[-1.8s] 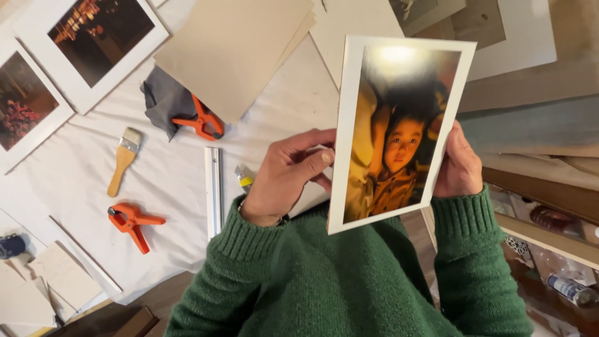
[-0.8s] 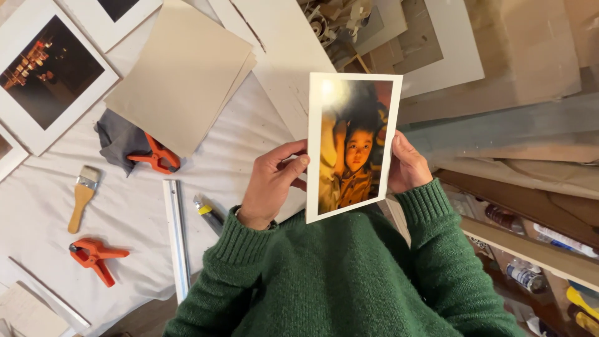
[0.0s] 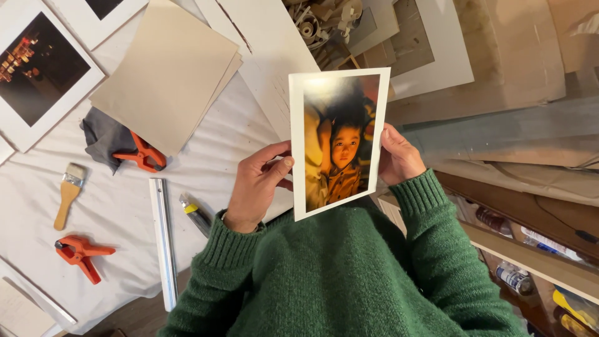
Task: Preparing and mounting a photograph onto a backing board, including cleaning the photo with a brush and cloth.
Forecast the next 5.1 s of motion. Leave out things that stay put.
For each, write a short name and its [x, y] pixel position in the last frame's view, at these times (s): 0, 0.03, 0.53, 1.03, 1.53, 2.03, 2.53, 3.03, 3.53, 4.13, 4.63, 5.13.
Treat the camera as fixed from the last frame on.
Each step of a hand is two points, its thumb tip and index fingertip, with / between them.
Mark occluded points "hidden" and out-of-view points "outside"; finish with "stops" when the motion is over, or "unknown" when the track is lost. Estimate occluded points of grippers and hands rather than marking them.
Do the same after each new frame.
white-bordered photograph of a child: [338, 142] [339, 142] [342, 141] [341, 141] [339, 143] [335, 140] [342, 144] [343, 137] [338, 120] [316, 136] [285, 153] [227, 224]
black and yellow utility knife: [197, 216] [197, 216] [197, 216] [197, 216] [197, 216] [197, 216] [197, 216] [197, 216] [197, 216] [197, 216] [201, 218] [120, 237]
left hand: [289, 160]/[296, 143] [291, 159]/[298, 142] [296, 156]/[303, 140] [295, 157]/[302, 141] [291, 156]/[298, 141] [283, 154]/[290, 139] [295, 160]/[302, 144] [300, 150]/[306, 136] [292, 132]/[298, 118] [265, 160]/[271, 148] [195, 241]/[160, 238] [115, 267]/[81, 264]
right hand: [385, 131]/[370, 124] [385, 130]/[370, 123] [385, 130]/[368, 123] [382, 131]/[367, 123] [382, 132]/[367, 125] [386, 133]/[371, 126] [384, 135]/[369, 127] [383, 128]/[368, 122] [383, 111]/[368, 105] [366, 121]/[351, 115] [314, 125]/[304, 124] [212, 192]/[214, 189]

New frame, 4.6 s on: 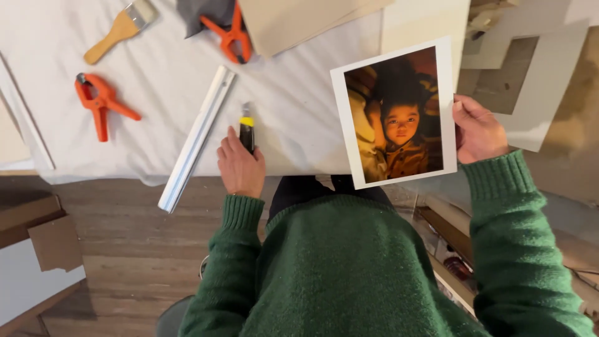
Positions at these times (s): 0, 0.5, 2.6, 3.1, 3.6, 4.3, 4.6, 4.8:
white-bordered photograph of a child: [396, 114] [316, 150] hidden hidden hidden [246, 131] stops
black and yellow utility knife: [247, 132] [147, 105] [58, 94] stops
left hand: [259, 150]/[229, 128] [163, 130]/[135, 107] [284, 241]/[312, 224] [290, 213]/[304, 184] [267, 257]/[278, 254] [160, 182]/[168, 182] [195, 107]/[198, 102] [226, 40]/[219, 26]
right hand: [456, 103]/[442, 96] [318, 111]/[313, 109] unknown

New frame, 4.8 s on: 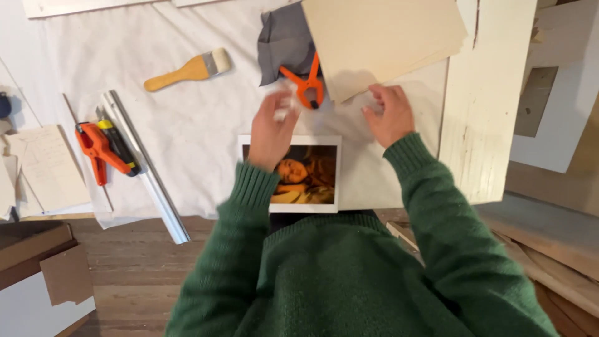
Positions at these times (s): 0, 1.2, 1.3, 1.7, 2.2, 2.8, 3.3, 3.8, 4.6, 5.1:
flat wooden-handled brush: [191, 70] [191, 70] [191, 70] [191, 70] [191, 70] [191, 70] [191, 70] [184, 87] [257, 115] [345, 143]
stack of beige backing sheets: [379, 42] [323, 107] [305, 119] [261, 118] [275, 167] [275, 179] [248, 195] outside outside outside
left hand: [295, 109]/[286, 94] [267, 116]/[267, 105] [246, 123]/[246, 113] [198, 130]/[201, 121] [200, 166]/[204, 159] [208, 180]/[216, 184] [154, 208]/[151, 202] outside [32, 255]/[32, 246] [38, 233]/[36, 225]
right hand: [364, 110]/[371, 88] [376, 115]/[377, 100] [362, 121]/[363, 115] [308, 126]/[311, 121] [322, 162]/[322, 155] [331, 183]/[329, 177] [320, 154]/[303, 149] [157, 89]/[156, 82] [236, 141]/[240, 143] [292, 154]/[288, 146]

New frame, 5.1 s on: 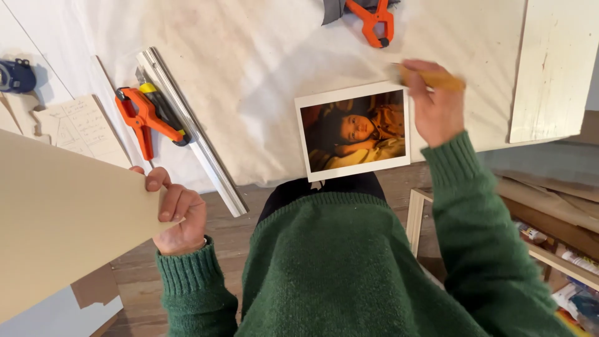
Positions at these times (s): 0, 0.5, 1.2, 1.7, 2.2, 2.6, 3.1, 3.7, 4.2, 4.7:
flat wooden-handled brush: [426, 78] [323, 143] [430, 117] [471, 111] [467, 111] [479, 138] [445, 168] [358, 191] [389, 164] [379, 152]
stack of beige backing sheets: [66, 215] [81, 178] [49, 173] [47, 170] [54, 170] [67, 163] [81, 161] [107, 139] [100, 144] [109, 142]
left hand: [139, 186]/[139, 176] [164, 168]/[170, 154] [80, 151]/[87, 142] [58, 149]/[59, 141] [72, 150]/[73, 141] [83, 146]/[87, 138] [79, 136]/[84, 131] [107, 120]/[112, 115] [114, 137]/[116, 127] [150, 145]/[150, 133]
right hand: [410, 74]/[400, 68] [312, 153]/[300, 143] [427, 119]/[430, 103] [443, 111]/[441, 100] [437, 112]/[434, 105] [466, 138]/[457, 128] [422, 171]/[421, 160] [380, 193]/[379, 186] [398, 164]/[397, 154] [394, 145]/[386, 139]

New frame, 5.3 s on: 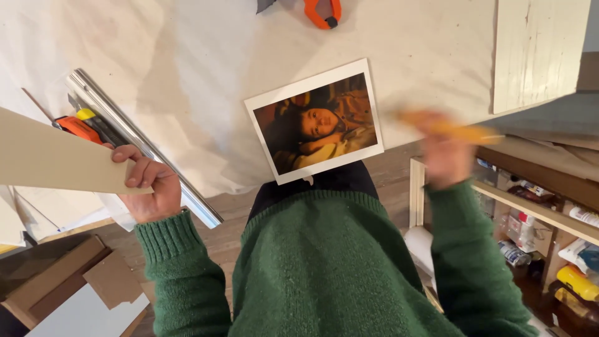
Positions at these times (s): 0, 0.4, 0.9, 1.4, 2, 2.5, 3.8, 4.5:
flat wooden-handled brush: [442, 127] [361, 122] [378, 81] [377, 84] [376, 87] [480, 44] [368, 90] [314, 156]
stack of beige backing sheets: [56, 157] [50, 158] stops
left hand: [112, 159]/[108, 147] [110, 161]/[106, 148] [117, 167]/[111, 154] [116, 166]/[117, 163] [118, 168]/[114, 159] [118, 170]/[117, 162] [118, 170]/[114, 155] [118, 169]/[118, 159]
right hand: [440, 131]/[443, 119] [359, 119]/[357, 112] [372, 82]/[369, 74] [367, 88]/[361, 79] [371, 86]/[364, 78] [460, 42]/[457, 43] [363, 87]/[359, 81] [308, 161]/[301, 156]

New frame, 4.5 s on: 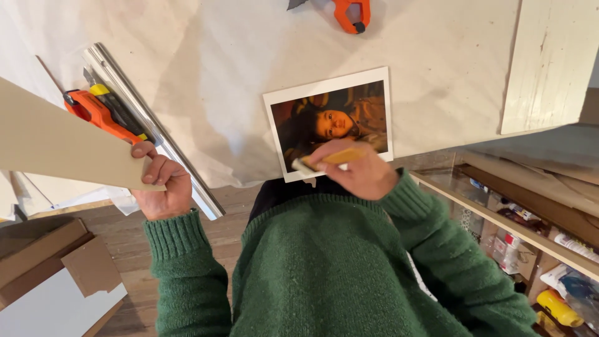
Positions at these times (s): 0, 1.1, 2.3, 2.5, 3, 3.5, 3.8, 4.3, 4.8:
flat wooden-handled brush: [329, 160] [332, 161] [415, 107] [447, 122] [401, 114] [353, 120] [351, 122] [355, 119] [347, 120]
stack of beige backing sheets: [61, 139] [51, 140] [37, 136] [39, 139] [36, 126] [37, 132] [44, 126] [41, 131] [42, 135]
left hand: [130, 153]/[131, 143] [128, 155]/[124, 142] [124, 150]/[127, 147] [119, 153]/[116, 140] [119, 146]/[117, 134] [120, 150]/[118, 140] [122, 149]/[125, 144] [121, 153]/[122, 143] [120, 155]/[118, 145]
right hand: [324, 164]/[316, 159] [355, 139]/[347, 134] [405, 114]/[410, 102] [417, 120]/[422, 108] [406, 115]/[408, 104] [345, 124]/[343, 113] [346, 122]/[343, 113] [347, 117]/[344, 107] [344, 116]/[342, 107]

